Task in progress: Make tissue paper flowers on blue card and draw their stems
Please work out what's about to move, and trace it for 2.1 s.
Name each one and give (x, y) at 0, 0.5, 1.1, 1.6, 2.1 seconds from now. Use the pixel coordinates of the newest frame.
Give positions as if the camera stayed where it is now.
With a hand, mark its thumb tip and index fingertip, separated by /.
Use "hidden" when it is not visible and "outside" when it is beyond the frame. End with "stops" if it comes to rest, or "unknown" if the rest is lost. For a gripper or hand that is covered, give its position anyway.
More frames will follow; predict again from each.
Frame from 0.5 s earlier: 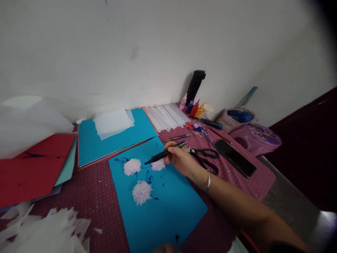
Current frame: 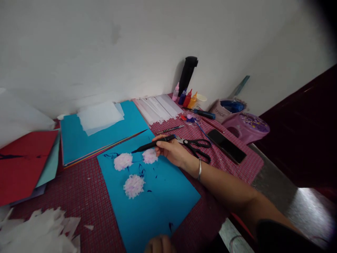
black marker pen: (153, 145) (156, 137) (159, 135) (160, 142) (160, 140)
black marker cap: hidden (156, 238) (110, 204) (120, 207) (120, 213)
right hand: (157, 143)/(154, 140) (163, 132)/(158, 135) (165, 132)/(161, 134) (161, 134)/(161, 140) (165, 132)/(160, 136)

